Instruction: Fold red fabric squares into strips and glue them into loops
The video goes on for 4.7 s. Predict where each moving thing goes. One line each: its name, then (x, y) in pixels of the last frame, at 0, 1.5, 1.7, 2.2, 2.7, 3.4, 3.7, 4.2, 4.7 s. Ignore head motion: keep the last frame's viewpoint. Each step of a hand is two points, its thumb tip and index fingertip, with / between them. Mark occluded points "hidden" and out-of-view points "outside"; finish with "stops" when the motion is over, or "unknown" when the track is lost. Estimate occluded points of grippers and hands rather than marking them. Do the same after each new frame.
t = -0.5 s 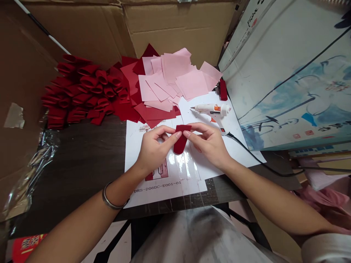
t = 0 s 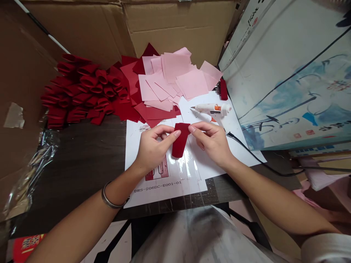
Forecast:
folded red fabric strip: (180, 140) (181, 144) (180, 143) (182, 141) (182, 144) (186, 146) (191, 135) stops
left hand: (180, 133)/(177, 135) (182, 136)/(181, 135) (183, 137)/(181, 134) (181, 139)/(184, 137) (180, 139)/(185, 140) (189, 142)/(189, 146) (190, 143)/(188, 151) (189, 143)/(187, 152) (189, 145)/(189, 150)
right hand: (189, 128)/(188, 133) (185, 135)/(186, 137) (185, 135)/(185, 135) (188, 136)/(185, 137) (188, 139)/(185, 139) (187, 131)/(192, 145) (196, 122)/(201, 140) (193, 125)/(193, 132) (193, 125)/(196, 136)

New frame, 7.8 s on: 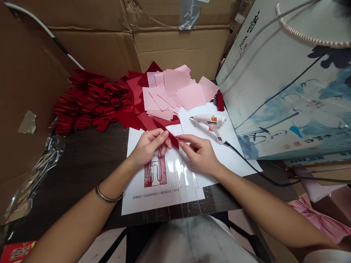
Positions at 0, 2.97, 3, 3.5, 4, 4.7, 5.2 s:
left hand: (169, 133)/(168, 144) (163, 134)/(165, 129) (164, 134)/(165, 129) (168, 132)/(169, 134) (171, 134)/(171, 132) (174, 139)/(169, 140) (172, 138)/(168, 135)

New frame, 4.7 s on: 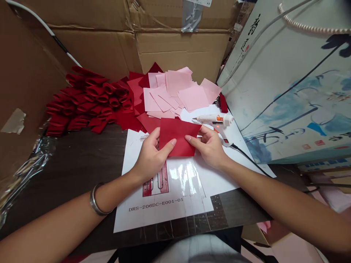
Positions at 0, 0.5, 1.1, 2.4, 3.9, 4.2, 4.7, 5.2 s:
red fabric square: (179, 137) (176, 141) (182, 136) (180, 128) (178, 149) (183, 142) (180, 136) (182, 133)
left hand: (177, 140)/(171, 141) (176, 137)/(171, 135) (173, 134)/(170, 136) (176, 140)/(174, 138) (175, 142)/(171, 127) (172, 138)/(169, 124) (176, 140)/(176, 139) (179, 144)/(174, 129)
right hand: (186, 136)/(185, 130) (181, 145)/(188, 144) (187, 140)/(184, 133) (188, 143)/(184, 141) (181, 155)/(182, 154) (184, 146)/(179, 142) (190, 136)/(188, 140) (191, 137)/(190, 132)

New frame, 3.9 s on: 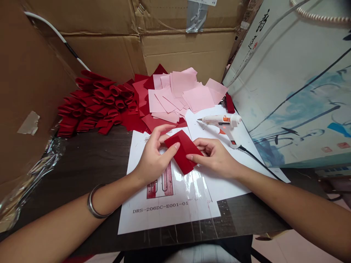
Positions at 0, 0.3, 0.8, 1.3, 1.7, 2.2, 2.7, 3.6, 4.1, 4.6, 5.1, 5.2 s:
red fabric square: (183, 150) (188, 143) (185, 137) (187, 134) (189, 142) (189, 147) (179, 151) (187, 149) (187, 149) (187, 148) stops
left hand: (180, 144)/(175, 128) (177, 139)/(174, 125) (181, 141)/(180, 140) (184, 145)/(179, 130) (182, 145)/(168, 119) (182, 147)/(169, 116) (174, 144)/(180, 125) (181, 154)/(185, 151) (178, 153)/(189, 151) (181, 156)/(188, 152) (177, 153)/(185, 152) (176, 153)/(184, 150)
right hand: (186, 157)/(187, 155) (189, 148)/(184, 143) (196, 137)/(193, 141) (196, 139)/(195, 133) (194, 144)/(195, 140) (198, 139)/(205, 133) (188, 163)/(180, 155) (195, 157)/(188, 151) (199, 153)/(188, 152) (198, 153)/(188, 152) (192, 157)/(186, 151) (191, 159)/(184, 152)

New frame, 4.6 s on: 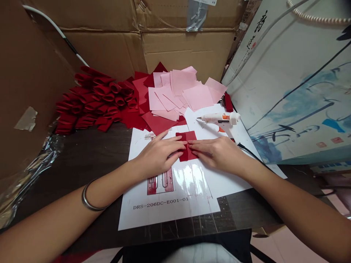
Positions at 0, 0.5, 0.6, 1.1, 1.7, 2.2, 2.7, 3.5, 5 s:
left hand: (181, 152)/(187, 149) (177, 150)/(185, 149) (176, 150)/(184, 147) (178, 151)/(184, 145) (178, 151)/(185, 144) (179, 151)/(185, 145) (180, 152)/(185, 144) (180, 152)/(185, 144) (174, 152)/(186, 138)
right hand: (198, 150)/(188, 149) (192, 154)/(185, 149) (190, 155)/(184, 149) (195, 151)/(190, 142) (196, 149)/(188, 139) (199, 145)/(192, 141) (194, 150)/(190, 141) (195, 151)/(188, 141) (190, 163)/(185, 163)

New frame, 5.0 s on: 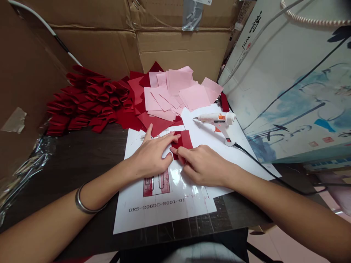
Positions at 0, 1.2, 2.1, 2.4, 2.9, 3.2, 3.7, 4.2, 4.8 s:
left hand: (171, 153)/(182, 138) (171, 149)/(177, 149) stops
right hand: (187, 164)/(182, 164) (192, 178)/(176, 169) (198, 199)/(186, 203) (185, 163)/(179, 157) (180, 159)/(177, 161) (188, 175)/(186, 178) (215, 126)/(215, 135) (207, 129)/(207, 129) (199, 142)/(192, 129)

